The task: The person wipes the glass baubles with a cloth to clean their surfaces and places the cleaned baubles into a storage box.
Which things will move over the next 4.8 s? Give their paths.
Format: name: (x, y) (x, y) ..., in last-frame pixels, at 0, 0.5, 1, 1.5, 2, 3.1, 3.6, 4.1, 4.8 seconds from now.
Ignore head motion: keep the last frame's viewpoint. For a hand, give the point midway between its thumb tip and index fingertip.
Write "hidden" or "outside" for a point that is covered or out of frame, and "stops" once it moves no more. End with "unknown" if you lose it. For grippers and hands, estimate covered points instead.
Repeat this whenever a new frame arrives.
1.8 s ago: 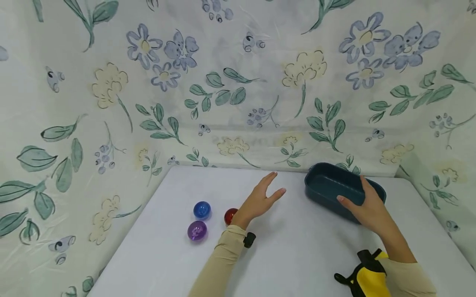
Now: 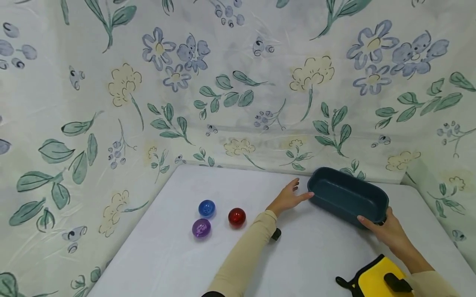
dark teal storage box: (347, 196) (345, 198) (340, 199) (336, 199) (329, 198) (309, 198) (302, 198) (299, 199) (294, 201)
right hand: (357, 208) (356, 206) (353, 205) (350, 207) (342, 207) (322, 204) (315, 204) unknown

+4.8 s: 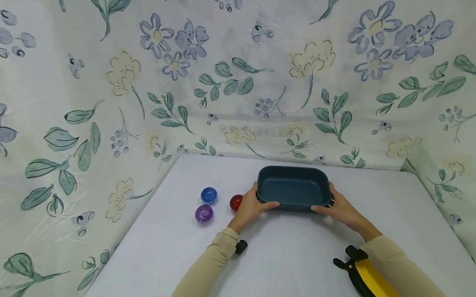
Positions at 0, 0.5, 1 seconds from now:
right hand: (307, 193) (330, 199) (372, 227)

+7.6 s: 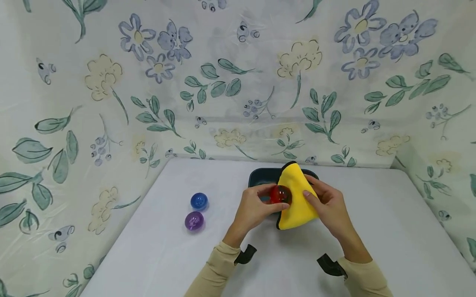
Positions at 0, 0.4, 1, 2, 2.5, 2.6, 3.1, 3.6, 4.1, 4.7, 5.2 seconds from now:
yellow cloth with black trim: (297, 197) (295, 198) (298, 203) (293, 204) (296, 203) (296, 203) (301, 204) (301, 208) (300, 209) (296, 209) (295, 206)
right hand: (290, 183) (281, 189) (282, 191) (282, 191) (281, 193) (281, 193) (285, 192) (286, 191) (286, 191) (285, 192) (283, 193)

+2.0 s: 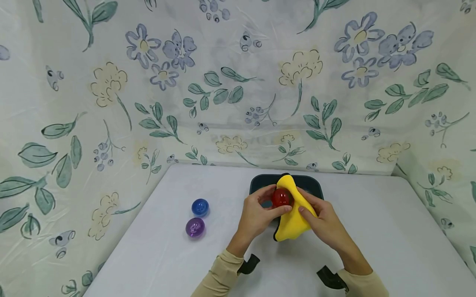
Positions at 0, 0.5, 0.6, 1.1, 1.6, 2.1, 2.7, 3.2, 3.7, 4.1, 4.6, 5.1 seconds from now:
red glass bauble: (282, 199) (281, 200) (281, 201) (287, 205) (288, 207) (288, 204) (285, 200) (281, 200) (282, 203) (286, 209) (288, 209) (285, 204)
left hand: (270, 194) (270, 198) (271, 198) (277, 203) (277, 203) (276, 200) (273, 195) (270, 195) (271, 200) (276, 205) (277, 205) (274, 201)

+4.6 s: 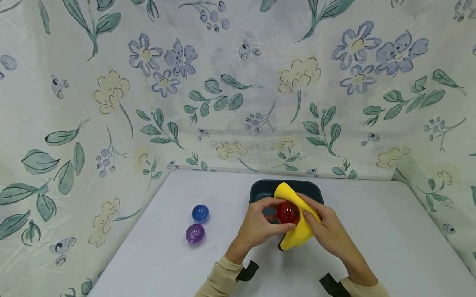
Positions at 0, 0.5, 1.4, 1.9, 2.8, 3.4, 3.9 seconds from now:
red glass bauble: (288, 214) (285, 209) (278, 201) (277, 204) (286, 213) (283, 209) (281, 204)
left hand: (277, 210) (274, 206) (267, 196) (268, 200) (278, 211) (274, 205) (270, 199)

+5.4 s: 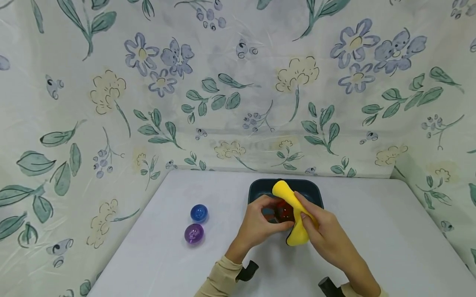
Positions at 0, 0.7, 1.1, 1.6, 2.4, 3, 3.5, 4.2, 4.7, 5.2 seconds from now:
red glass bauble: (285, 213) (286, 213) (284, 210) (280, 204) (278, 203) (285, 211) (287, 213) (281, 206) stops
yellow cloth with black trim: (298, 214) (301, 221) (297, 225) (293, 224) (296, 217) (299, 214) (302, 217) (294, 224) (292, 226) (297, 219)
left hand: (276, 210) (277, 210) (274, 207) (268, 200) (267, 198) (275, 209) (277, 209) (271, 202) (266, 199) (267, 199)

